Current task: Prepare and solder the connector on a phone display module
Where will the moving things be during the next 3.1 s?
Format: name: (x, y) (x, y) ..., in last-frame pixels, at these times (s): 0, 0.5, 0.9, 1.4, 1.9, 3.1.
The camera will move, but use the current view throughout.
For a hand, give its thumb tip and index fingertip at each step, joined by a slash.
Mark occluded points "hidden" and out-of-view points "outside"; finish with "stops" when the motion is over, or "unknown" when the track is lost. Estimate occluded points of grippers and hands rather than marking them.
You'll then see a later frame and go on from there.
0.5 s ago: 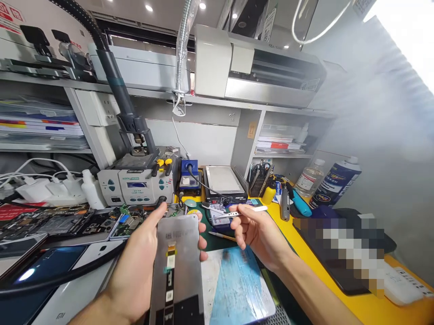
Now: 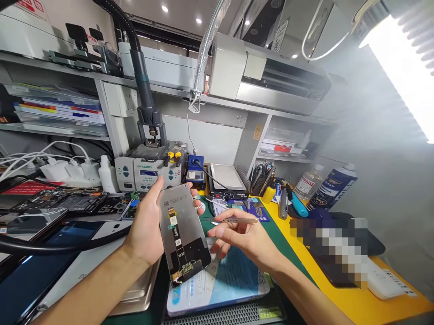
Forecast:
phone display module with flex cable: (183, 233) (192, 221) (194, 210) (201, 208) (202, 198) (191, 207)
metal tweezers: (235, 221) (238, 219) (244, 212) (243, 213) (259, 198) (246, 225)
left hand: (167, 179)/(191, 185) (195, 199)/(199, 198) (201, 213)/(199, 206) (214, 222)/(213, 214) (209, 226)/(205, 223) (190, 217)/(178, 227)
right hand: (216, 231)/(217, 222) (218, 233)/(222, 219) (224, 224)/(226, 213) (222, 226)/(226, 214) (260, 191)/(251, 187) (235, 215)/(234, 234)

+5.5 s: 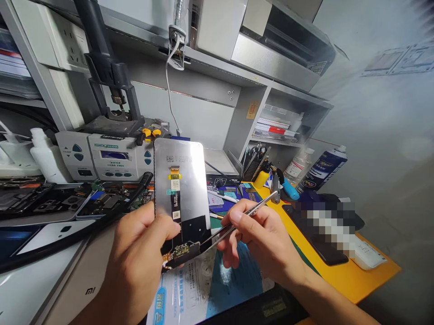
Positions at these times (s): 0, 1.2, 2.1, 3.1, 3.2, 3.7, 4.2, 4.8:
phone display module with flex cable: hidden (162, 182) (161, 185) (162, 185) (162, 185) (165, 186) (175, 192) (188, 200)
metal tweezers: (243, 219) (270, 259) (254, 258) (245, 253) (245, 253) (242, 257) (229, 256) (211, 254)
right hand: (232, 211)/(230, 229) (237, 240)/(231, 230) (230, 246)/(222, 233) (229, 244)/(214, 232) (230, 246)/(215, 232) (227, 249)/(216, 236) (229, 265)/(216, 255) (221, 282)/(213, 273)

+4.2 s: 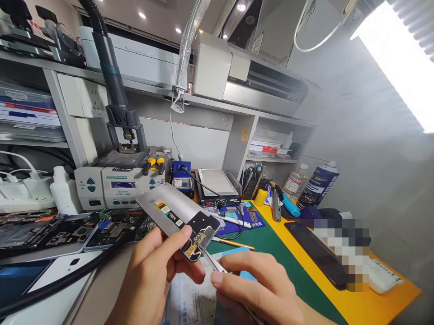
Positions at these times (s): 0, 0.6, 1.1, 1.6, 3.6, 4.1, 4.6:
phone display module with flex cable: (178, 219) (191, 226) (191, 227) (187, 222) hidden hidden hidden
metal tweezers: (227, 280) (212, 279) (211, 280) (210, 281) (270, 201) (260, 199) (238, 202)
left hand: (196, 224)/(195, 233) (193, 226)/(191, 240) (195, 229)/(189, 241) (195, 226)/(196, 226) unknown
right hand: (227, 288)/(215, 279) (221, 306)/(213, 297) (219, 305)/(212, 297) (218, 308)/(209, 298) (260, 191)/(251, 200) (250, 193)/(246, 197) (235, 204)/(234, 202)

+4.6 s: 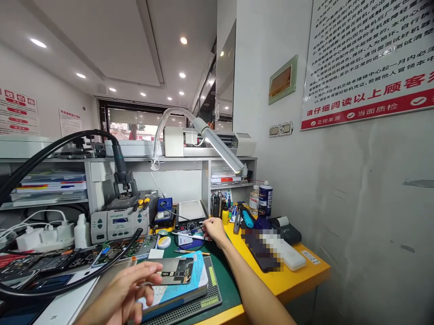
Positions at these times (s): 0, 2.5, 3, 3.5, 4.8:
right hand: (200, 224)/(202, 223) (204, 237)/(205, 234) (204, 236)/(205, 233) (207, 238)/(208, 234) (200, 214)/(201, 218)

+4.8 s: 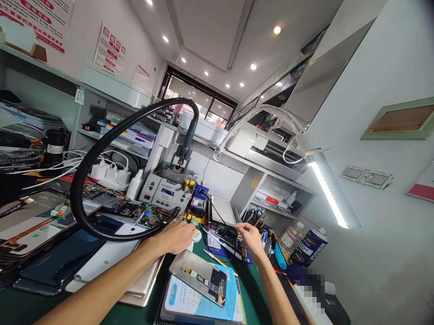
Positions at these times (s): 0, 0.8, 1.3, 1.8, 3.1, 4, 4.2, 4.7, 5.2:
phone display module with flex cable: (199, 276) (199, 276) (199, 276) (199, 276) (207, 279) (202, 261) (198, 270) (197, 273) (198, 274)
left hand: (194, 240)/(192, 234) (187, 235)/(191, 237) (186, 235)/(191, 238) (192, 237)/(191, 235) (199, 291)/(203, 262) (200, 233)/(202, 216) (200, 237)/(204, 227) (202, 237)/(208, 233) (203, 239)/(205, 234)
right hand: (236, 224)/(235, 228) (203, 196)/(204, 198) (203, 195)/(204, 197) unknown

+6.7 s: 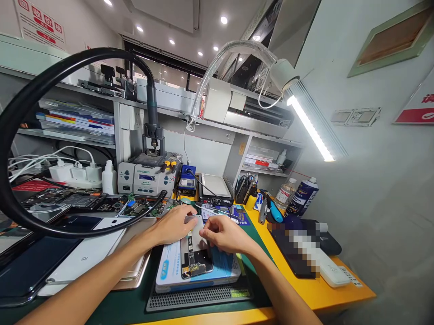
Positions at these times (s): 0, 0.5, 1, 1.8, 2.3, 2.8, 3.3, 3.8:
left hand: (197, 219)/(197, 218) (196, 220)/(198, 218) (196, 220)/(197, 221) (195, 219)/(196, 216) (195, 220)/(196, 217) (194, 220)/(196, 216) (193, 217)/(194, 215) (180, 215)/(174, 220)

